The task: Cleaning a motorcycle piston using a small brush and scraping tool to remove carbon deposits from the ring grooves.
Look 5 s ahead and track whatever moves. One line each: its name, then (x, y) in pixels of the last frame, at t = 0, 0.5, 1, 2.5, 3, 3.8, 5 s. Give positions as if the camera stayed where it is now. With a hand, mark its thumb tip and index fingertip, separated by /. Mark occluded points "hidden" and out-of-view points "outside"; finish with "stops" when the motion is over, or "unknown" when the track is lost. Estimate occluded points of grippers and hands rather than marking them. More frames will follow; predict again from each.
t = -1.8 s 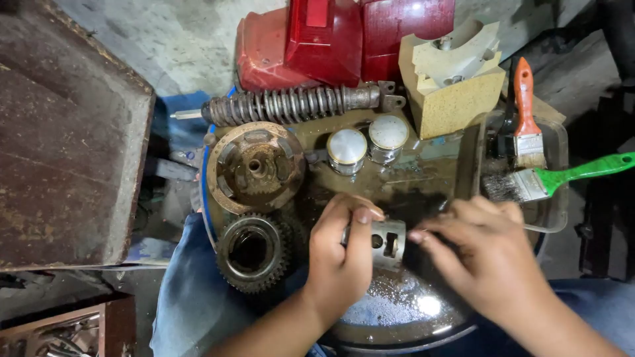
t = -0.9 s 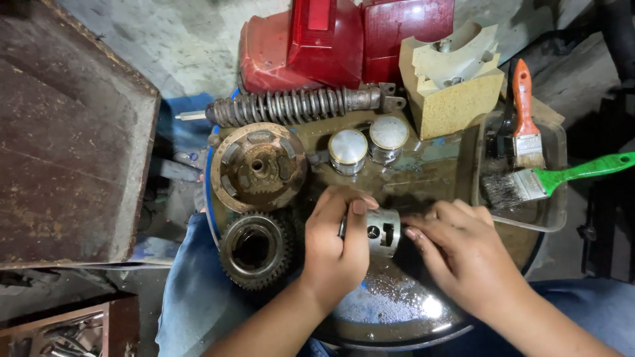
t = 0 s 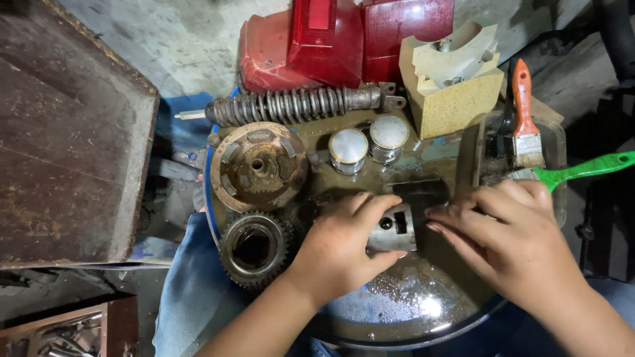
dirty metal piston: (392, 229) (385, 217) (386, 226) (392, 221) (392, 217) (388, 218) (393, 227)
small black brush: (435, 219) (442, 232) (465, 248) (462, 229) (476, 231) (453, 234) (450, 237)
left hand: (402, 256)/(397, 203) (386, 227)/(386, 193) (396, 228)/(387, 204) (393, 246)/(384, 198) (387, 240)/(382, 195) (383, 239)/(379, 199) (393, 249)/(386, 205)
right hand: (434, 230)/(432, 215) (463, 251)/(447, 227) (464, 257)/(436, 243) (466, 226)/(446, 223) (487, 230)/(465, 221) (439, 237)/(422, 229) (444, 237)/(427, 230)

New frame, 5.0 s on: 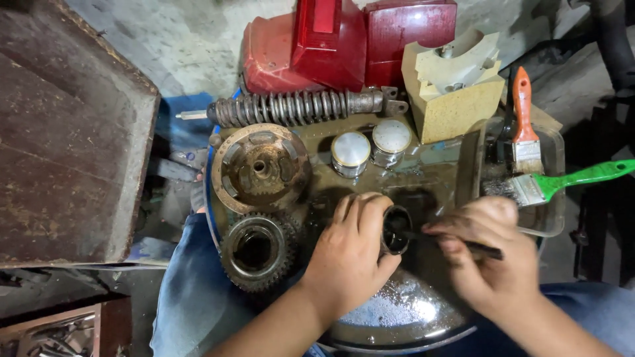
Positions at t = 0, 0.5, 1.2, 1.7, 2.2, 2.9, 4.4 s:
dirty metal piston: (395, 230) (398, 232) (397, 235) (397, 234) (397, 240) (391, 231) (361, 240)
small black brush: (451, 241) (492, 242) (493, 253) (475, 248) (454, 236) (446, 240) (391, 263)
left hand: (394, 252)/(388, 208) (397, 252)/(390, 205) (398, 257)/(391, 207) (397, 254)/(391, 207) (402, 251)/(393, 213) (395, 246)/(386, 205) (336, 218)/(346, 203)
right hand: (446, 241)/(429, 234) (513, 235)/(488, 213) (510, 247)/(481, 233) (482, 251)/(454, 235) (465, 237)/(447, 238) (455, 244)/(432, 242) (423, 296)/(401, 279)

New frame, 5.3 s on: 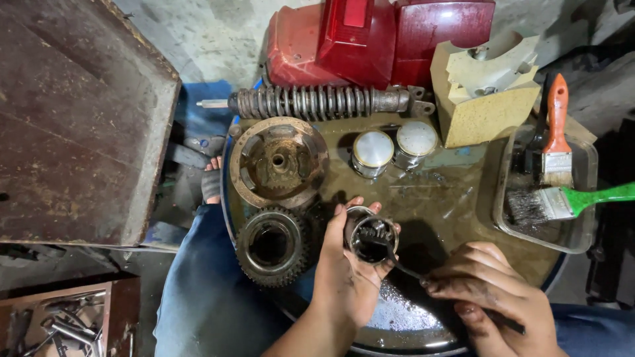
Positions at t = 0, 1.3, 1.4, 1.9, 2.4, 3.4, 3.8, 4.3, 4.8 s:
dirty metal piston: (372, 237) (393, 257) (393, 254) (394, 259) (386, 252) (383, 254) (379, 251) (380, 252) (380, 257)
small black brush: (417, 278) (472, 252) (502, 244) (460, 253) (484, 248) (477, 249) (486, 249) (482, 250) (453, 251)
left hand: (339, 207)/(358, 202) (368, 233)/(385, 233) (367, 231)/(383, 232) (368, 236)/(385, 240) (356, 228)/(377, 229) (359, 230)/(373, 227) (356, 230)/(369, 228) (358, 230)/(367, 228) (362, 238)/(371, 238)
right hand: (466, 313)/(434, 295) (490, 245)/(469, 246) (532, 233)/(511, 239) (480, 246)/(460, 247) (506, 252)/(492, 240) (505, 249)/(486, 240) (513, 250)/(494, 236) (510, 249)/(489, 243) (467, 246)/(447, 247)

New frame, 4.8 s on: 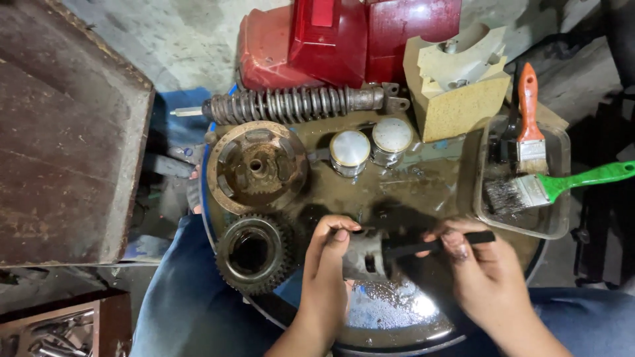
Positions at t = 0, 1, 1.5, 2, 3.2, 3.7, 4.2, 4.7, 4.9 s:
dirty metal piston: (364, 256) (374, 262) (363, 255) (364, 254) (367, 262) (368, 263) (367, 260) (373, 269) (365, 259)
small black brush: (435, 245) (437, 250) (445, 255) (450, 269) (432, 267) (448, 242) (455, 241) (430, 253) (458, 245)
left hand: (345, 238)/(355, 237) (353, 241)/(367, 240) (340, 236)/(349, 234) (340, 233)/(349, 234) (349, 242)/(356, 240) (347, 239)/(360, 238) (344, 237)/(357, 236) (351, 245)/(365, 245) (341, 237)/(353, 239)
right hand: (447, 239)/(430, 241) (451, 241)/(433, 244) (458, 253)/(438, 247) (459, 278)/(440, 270) (444, 269)/(423, 263) (470, 233)/(462, 240) (479, 229)/(467, 233) (441, 245)/(433, 247) (475, 239)/(471, 232)

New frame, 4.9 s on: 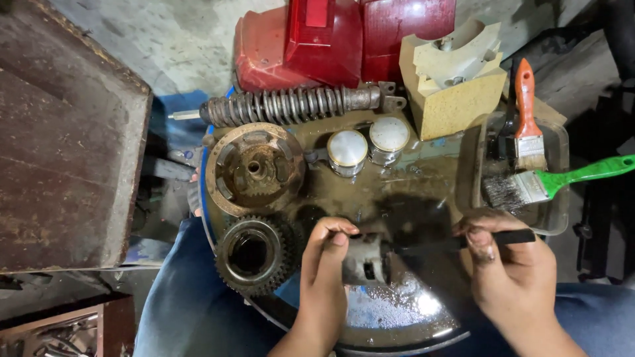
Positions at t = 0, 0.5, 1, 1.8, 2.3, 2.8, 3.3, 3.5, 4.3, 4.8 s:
small black brush: (458, 243) (435, 256) (429, 269) (449, 268) (445, 266) (431, 266) (434, 264) (441, 268) (430, 272) (436, 270)
left hand: (341, 238)/(353, 239) (347, 240)/(360, 240) (336, 235)/(343, 237) (333, 236)/(341, 235) (339, 234)/(346, 236) (338, 233)/(346, 235) (337, 233)/(343, 236) (342, 233)/(348, 240) stops
right hand: (475, 237)/(471, 230) (448, 254)/(441, 251) (432, 275)/(431, 269) (453, 276)/(449, 270) (449, 275)/(445, 266) (436, 274)/(427, 263) (440, 271)/(432, 266) (449, 275)/(437, 264) (426, 280)/(420, 273) (438, 278)/(428, 270)

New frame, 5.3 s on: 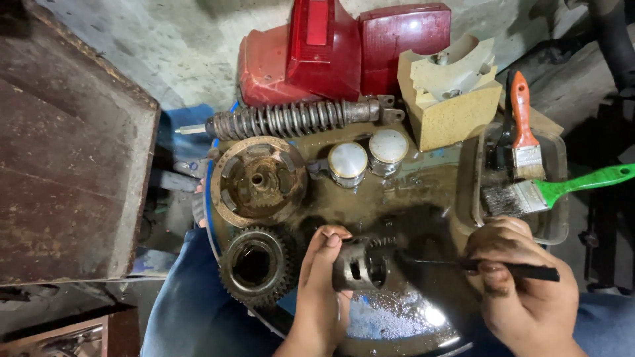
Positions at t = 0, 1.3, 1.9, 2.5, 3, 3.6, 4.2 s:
dirty metal piston: (359, 265) (358, 270) (347, 274) (351, 282) (363, 276) (359, 270) (360, 264)
small black brush: (476, 265) (450, 254) (438, 254) (449, 255) (463, 267) (432, 292) (458, 279)
left hand: (335, 239)/(343, 241) (338, 243)/(347, 250) (319, 248)/(333, 249) (320, 251)/(331, 255) (335, 246)/(346, 251) (333, 245)/(338, 247) (331, 240)/(339, 240)
right hand: (489, 266)/(471, 265) (471, 244)/(465, 261) (455, 238)/(448, 260) (472, 234)/(461, 264) (478, 267)/(470, 258) (422, 300)/(418, 281) (464, 294)/(452, 278)

